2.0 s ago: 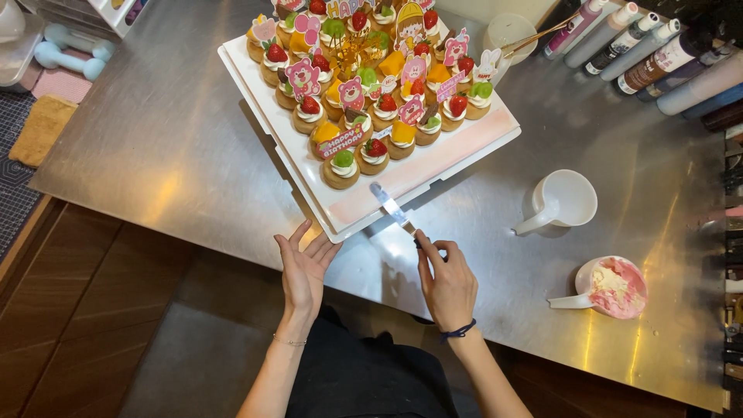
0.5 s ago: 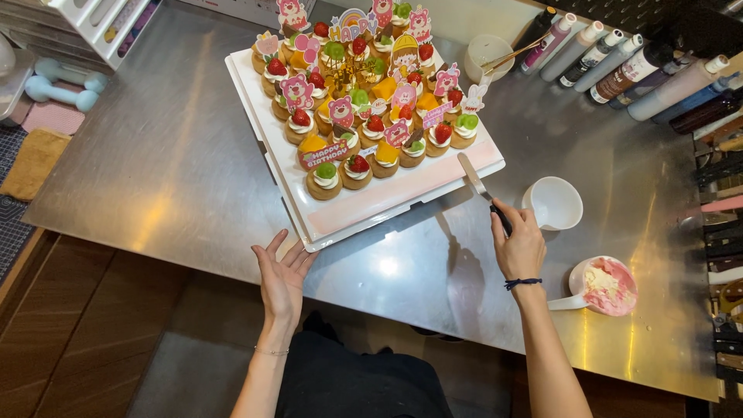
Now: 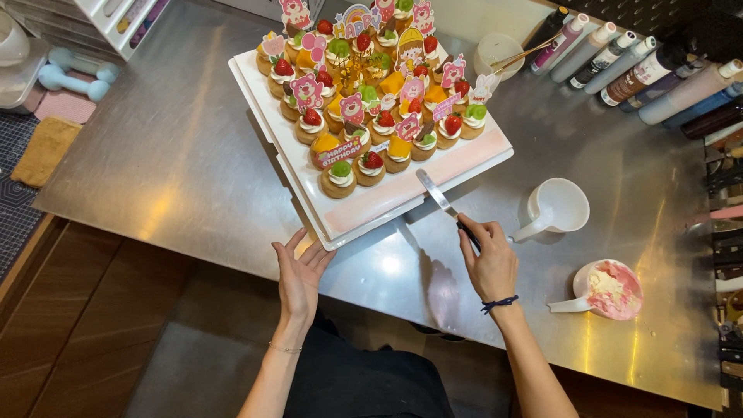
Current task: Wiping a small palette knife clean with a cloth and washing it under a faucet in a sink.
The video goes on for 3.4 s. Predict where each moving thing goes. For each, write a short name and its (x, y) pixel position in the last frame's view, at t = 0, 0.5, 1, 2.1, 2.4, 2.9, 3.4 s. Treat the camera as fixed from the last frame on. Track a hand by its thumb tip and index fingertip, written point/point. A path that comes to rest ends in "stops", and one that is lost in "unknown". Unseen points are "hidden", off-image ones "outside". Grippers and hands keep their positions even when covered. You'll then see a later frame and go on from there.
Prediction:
black-handled palette knife: (453, 214) (390, 237) (369, 298) (559, 253) (515, 247) (528, 262) (691, 309)
white tray of decorated cupcakes: (369, 116) (354, 111) (365, 110) (397, 100) (396, 91) (398, 117) (398, 117)
left hand: (273, 245)/(307, 230) (273, 250)/(307, 234) (258, 256)/(298, 232) (232, 186)/(250, 171) (239, 181)/(263, 168) (270, 193)/(298, 180) (475, 290)/(471, 285)
right hand: (461, 231)/(462, 217) (404, 257)/(401, 239) (385, 331)/(380, 300) (564, 278)/(548, 275) (515, 272)/(523, 256) (521, 287)/(535, 273) (681, 322)/(687, 321)

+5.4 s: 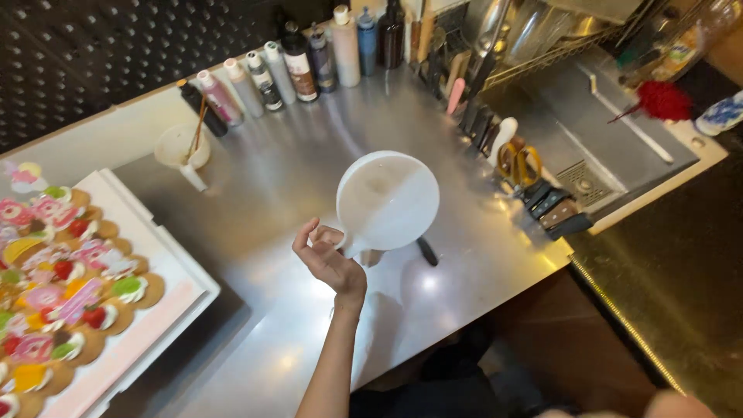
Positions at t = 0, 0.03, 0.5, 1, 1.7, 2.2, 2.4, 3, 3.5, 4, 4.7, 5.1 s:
empty white plastic measuring cup: (388, 201) (405, 195) (642, 75) outside hidden hidden hidden hidden hidden hidden hidden hidden
measuring cup of pink cream: (371, 253) (371, 253) (371, 253) (371, 253) (371, 253) (371, 253) (371, 253) (371, 253) (371, 253) (381, 157) (324, 321) (416, 296)
white paper towel: hidden hidden hidden hidden hidden hidden outside (642, 206) (430, 272) (370, 214) (280, 364) (387, 329)
steel fridge door: hidden hidden hidden hidden hidden hidden hidden hidden hidden hidden (437, 304) (514, 282)
left hand: (327, 234)/(314, 220) (339, 229)/(328, 212) (669, 94)/(688, 75) outside (676, 143)/(666, 146) (628, 173)/(615, 169) (647, 175)/(627, 169) (643, 197)/(650, 203) (421, 260)/(418, 258) (381, 198)/(368, 192) (296, 361)/(297, 356) (400, 316)/(398, 309)

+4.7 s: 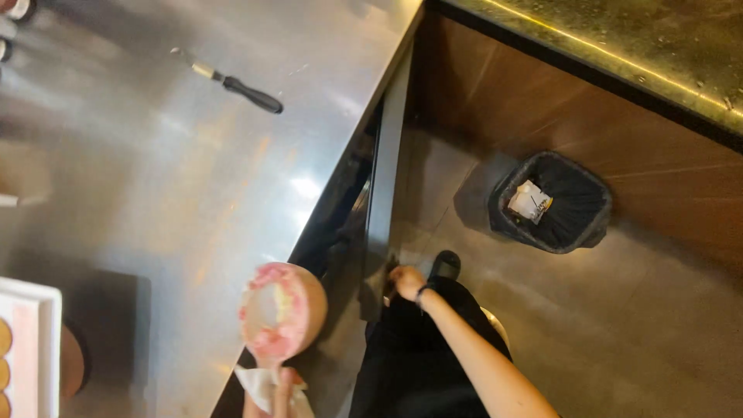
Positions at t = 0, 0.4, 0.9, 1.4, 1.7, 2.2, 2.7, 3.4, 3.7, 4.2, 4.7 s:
black-handled palette knife: (226, 81) (226, 81) (226, 81) (226, 81) (245, 87) outside outside outside outside outside outside
measuring cup of pink cream: (282, 311) (362, 202) (329, 143) hidden hidden hidden hidden hidden hidden hidden hidden
white paper towel: (269, 389) (354, 256) (328, 182) (355, 236) (287, 113) outside outside outside outside outside outside
steel fridge door: (387, 186) (427, 118) (441, 109) (412, 140) (419, 155) hidden hidden hidden hidden hidden hidden
left hand: (283, 371)/(282, 364) (355, 236)/(350, 229) (324, 164)/(311, 168) (355, 215)/(358, 209) (284, 84)/(268, 112) outside outside outside outside outside outside
right hand: (396, 277)/(391, 278) (442, 184)/(472, 167) (460, 168)/(488, 156) (417, 205)/(443, 177) (396, 212)/(433, 185) outside outside outside outside outside outside

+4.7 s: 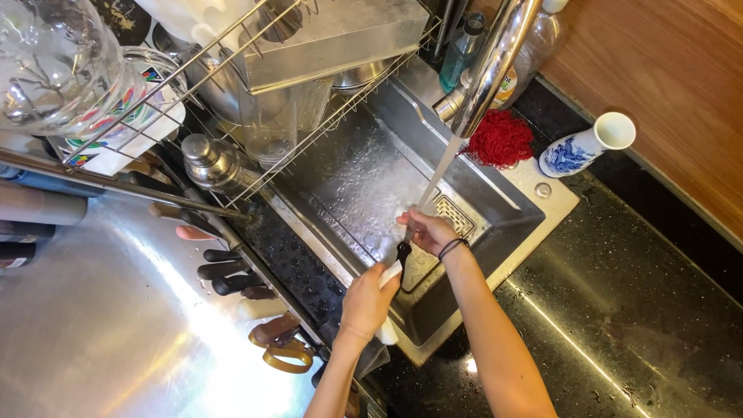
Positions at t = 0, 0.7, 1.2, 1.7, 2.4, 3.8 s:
black-handled palette knife: (405, 244) (410, 249) (412, 224) (417, 223) (399, 247) (458, 136)
white paper towel: (389, 290) (394, 286) (407, 251) (421, 245) (400, 294) (334, 410)
chrome faucet handle: (448, 107) (448, 107) (448, 107) (448, 107) (448, 107) (434, 159)
left hand: (396, 278)/(387, 275) (400, 277)/(391, 274) (413, 251)/(399, 248) (426, 254)/(410, 247) (408, 299)/(394, 291) (316, 399)/(328, 363)
right hand: (409, 211)/(402, 214) (421, 206)/(411, 214) (412, 222)/(402, 219) (418, 220)/(409, 223) (435, 214)/(415, 227) (469, 163)/(471, 147)

